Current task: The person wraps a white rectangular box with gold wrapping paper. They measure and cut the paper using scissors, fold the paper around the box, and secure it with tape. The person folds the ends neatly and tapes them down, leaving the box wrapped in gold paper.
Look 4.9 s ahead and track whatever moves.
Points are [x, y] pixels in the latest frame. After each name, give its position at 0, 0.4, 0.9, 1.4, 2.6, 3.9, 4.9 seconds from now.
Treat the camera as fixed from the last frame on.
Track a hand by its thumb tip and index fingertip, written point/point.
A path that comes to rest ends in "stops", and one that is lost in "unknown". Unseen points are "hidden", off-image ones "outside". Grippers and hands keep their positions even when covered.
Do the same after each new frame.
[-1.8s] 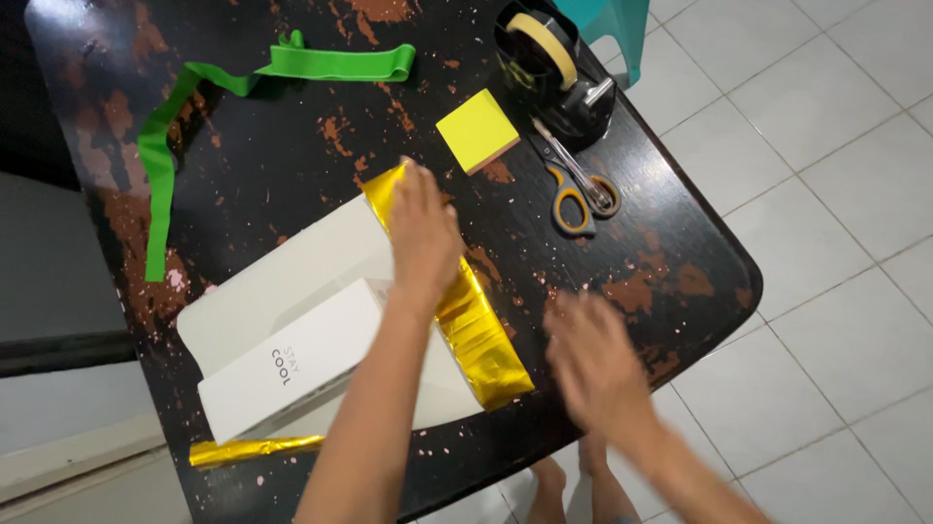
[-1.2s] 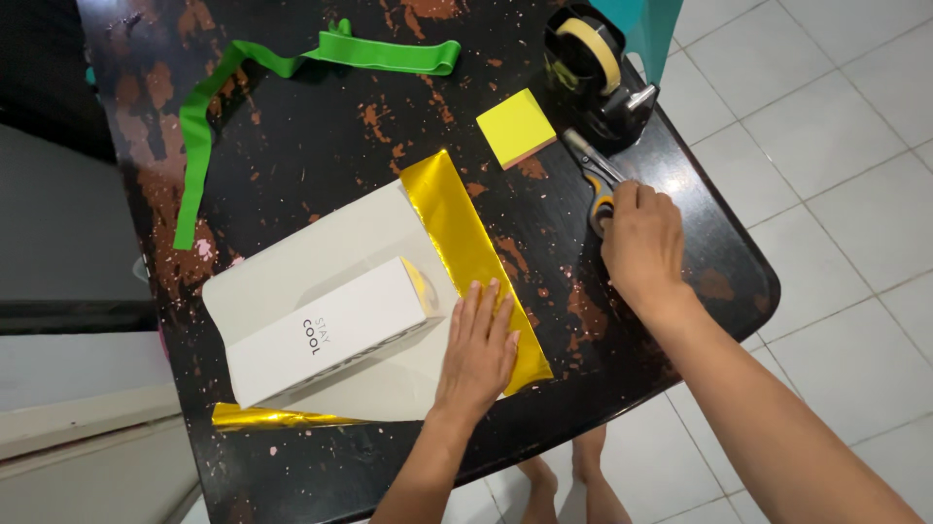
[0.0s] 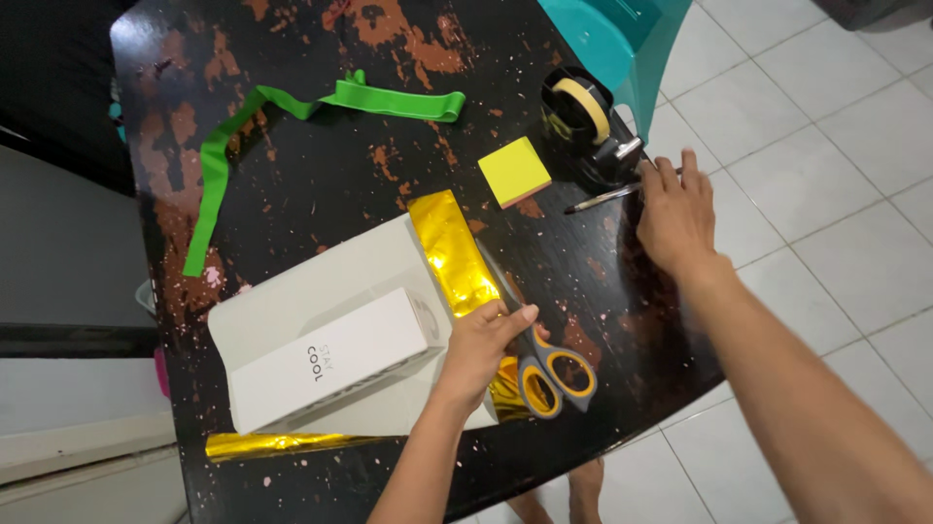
gray and orange scissors: [536, 349] [534, 342] [550, 352] [617, 474] [581, 513] [587, 495] [566, 462]
clear ballpoint pen: [620, 192] [578, 190] stops
gold wrapping paper sheet with white back: [364, 332] [364, 332] [364, 332] [368, 332] [376, 346] [384, 338] [385, 336]
left hand: [530, 308]/[533, 322] [528, 303]/[532, 316] [550, 306]/[559, 308] [516, 379]/[516, 336] [516, 403]/[508, 352] [516, 367]/[493, 321] [520, 365]/[494, 320]
right hand: [653, 199]/[647, 159] [586, 218]/[597, 204] [568, 375]/[540, 360] [674, 465]/[582, 474] [612, 512]/[544, 523] [618, 487]/[554, 515] [574, 454]/[537, 480]

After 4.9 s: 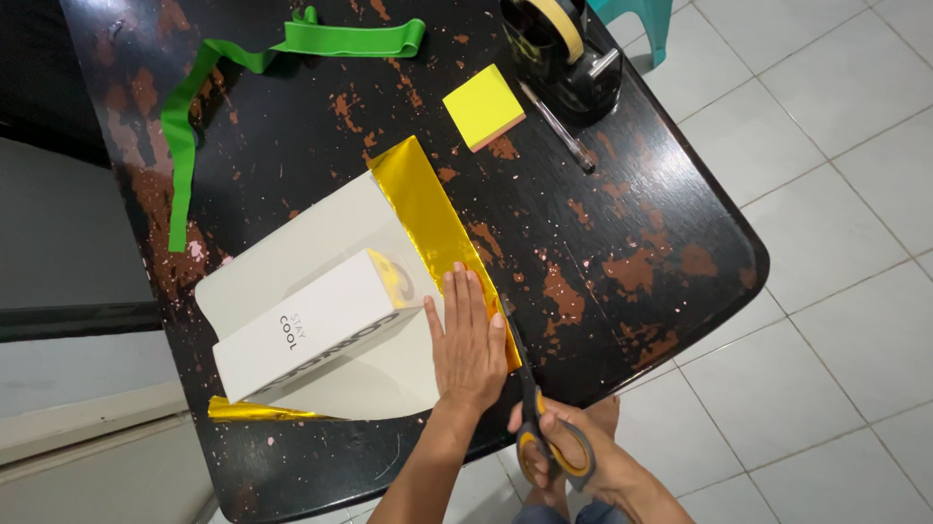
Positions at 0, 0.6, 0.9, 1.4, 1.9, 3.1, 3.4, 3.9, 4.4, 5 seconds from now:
gray and orange scissors: [536, 410] [533, 411] [535, 405] [520, 390] [519, 375] [506, 363] [504, 352] [494, 339] [494, 332] [484, 307]
left hand: [495, 316]/[467, 272] [478, 307]/[469, 272] [471, 290]/[468, 265] [473, 290]/[455, 252] [474, 295]/[451, 251] [436, 220]/[432, 198] [431, 251]/[414, 180] [431, 260]/[410, 171] [420, 266]/[407, 174] [409, 256]/[407, 172]
right hand: [546, 403]/[515, 427] [527, 405]/[510, 422] [527, 403]/[511, 421] [524, 383]/[501, 407] [525, 371]/[498, 397] [500, 352]/[484, 380] [502, 348]/[482, 374] [492, 333]/[474, 361] [502, 315]/[472, 354] [491, 288]/[462, 327]

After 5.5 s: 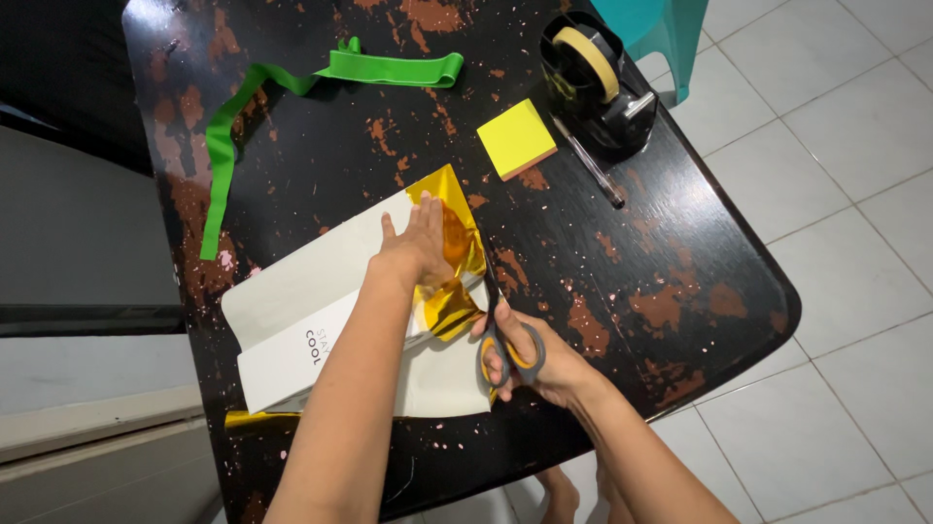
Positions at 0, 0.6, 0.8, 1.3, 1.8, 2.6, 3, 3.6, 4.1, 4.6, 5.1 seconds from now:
gray and orange scissors: [499, 317] [489, 295] [485, 285] [477, 268] [467, 239] [549, 250] [559, 261] [534, 272] stops
white rectangular box: [318, 344] [318, 344] [318, 344] [318, 344] [318, 344] [318, 344] [318, 344] [349, 338] [397, 353] [358, 343] [264, 374]
gold wrapping paper sheet with white back: [370, 311] [369, 309] [371, 309] [373, 309] [376, 307] [366, 307] [359, 326] [347, 311] [395, 322] [402, 318] [402, 318]
narrow gold paper strip: hidden hidden hidden hidden hidden [448, 229] [420, 252] [396, 85] [330, 4] stops
left hand: [438, 283]/[434, 199] [447, 283]/[435, 197] [446, 280]/[436, 198] [446, 277]/[434, 196] [444, 276]/[434, 196] [449, 268]/[443, 199] [444, 249]/[438, 207] [351, 398]/[343, 341] [387, 416]/[376, 403] [325, 374]/[320, 364] [321, 382]/[311, 359]
right hand: [503, 303]/[479, 340] [488, 284]/[471, 319] [486, 271]/[468, 306] [470, 258]/[461, 289] [464, 228]/[458, 268] [572, 278]/[578, 254] [540, 293]/[538, 261] [488, 86]/[503, 51] [437, 125]/[440, 82] [473, 327]/[499, 314] [484, 334]/[504, 311]

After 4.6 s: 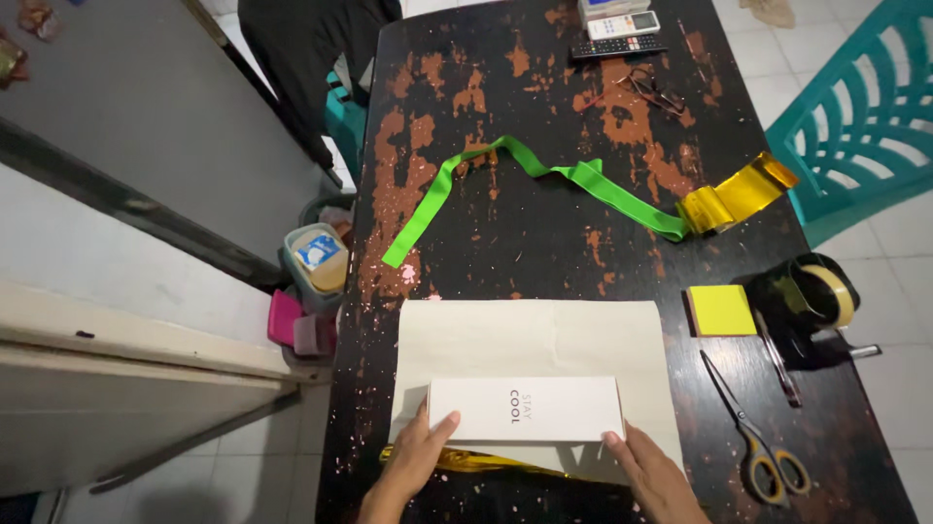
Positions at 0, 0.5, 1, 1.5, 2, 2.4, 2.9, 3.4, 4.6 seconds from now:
white rectangular box: [525, 408] [524, 425] [498, 418] [498, 418] hidden hidden hidden hidden [532, 377]
gold wrapping paper sheet with white back: [532, 384] [532, 384] [533, 376] [530, 367] [528, 357] [529, 355] [533, 357] [532, 351] [529, 395]
left hand: [460, 416]/[436, 397] [469, 426]/[441, 392] [444, 447]/[439, 450] [442, 381]/[433, 380] [441, 347]/[438, 343] [442, 343]/[441, 335] [445, 343]/[444, 330] [444, 337]/[445, 330] [435, 383]/[437, 376]
right hand: [613, 435]/[620, 427] [627, 447]/[632, 428] [642, 453]/[637, 445] [616, 392]/[610, 376] [607, 355]/[609, 348] [608, 353]/[610, 348] [613, 351]/[614, 345] [617, 349]/[616, 346] [654, 385]/[640, 392]

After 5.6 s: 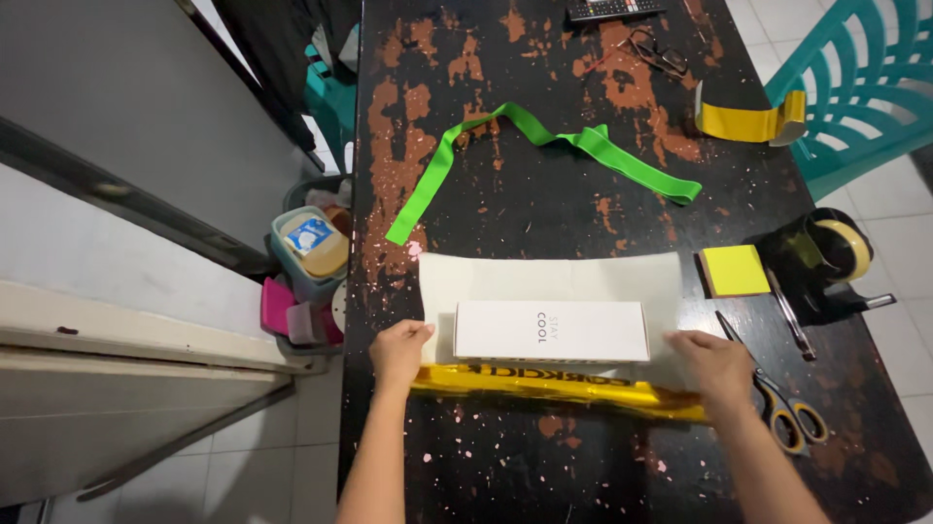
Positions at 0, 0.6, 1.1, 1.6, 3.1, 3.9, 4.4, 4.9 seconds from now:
gold wrapping paper sheet with white back: [554, 338] [553, 350] [556, 352] [555, 352] [554, 325] stops
left hand: [429, 328]/[424, 328] [456, 340]/[452, 338] [461, 339]/[454, 337] [462, 336]/[459, 336] [473, 309]/[468, 302] [469, 305]/[467, 296] [579, 372]/[552, 313] [574, 373]/[558, 317]
right hand: [668, 341]/[676, 341] [648, 344]/[654, 342] [646, 343]/[657, 340] [642, 342]/[652, 337] [632, 317]/[630, 303] [629, 307]/[629, 307] [624, 311]/[624, 303] [547, 295]/[550, 278]

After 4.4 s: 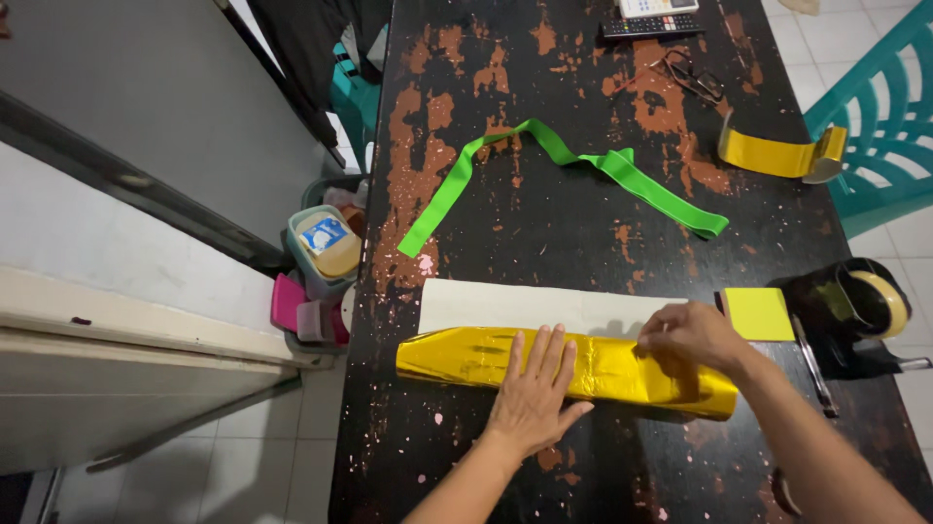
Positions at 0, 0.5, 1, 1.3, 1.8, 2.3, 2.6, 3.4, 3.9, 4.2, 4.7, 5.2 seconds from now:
gold wrapping paper sheet with white back: [561, 352] [568, 351] [565, 356] [572, 355] [575, 358] [575, 354] [573, 355] [572, 354] [569, 384] [570, 399] [568, 388] [568, 389]
left hand: [591, 407]/[568, 341] [585, 406]/[574, 346] [584, 413]/[574, 350] [586, 404]/[573, 345] [588, 402]/[574, 344] [585, 398]/[574, 344] [584, 402]/[574, 348] [589, 404]/[571, 345] [485, 329]/[504, 311] [482, 336]/[482, 325] [481, 328]/[482, 320] [479, 327]/[481, 323]
right hand: [645, 343]/[645, 334] [563, 316]/[568, 298] [559, 309]/[568, 302] [571, 325]/[569, 320] [575, 335]/[566, 327] [572, 334]/[567, 328] [571, 337]/[567, 329] [572, 335]/[567, 328] [577, 336]/[566, 326] [619, 345]/[612, 331] [627, 342]/[625, 330] [631, 340]/[626, 333]

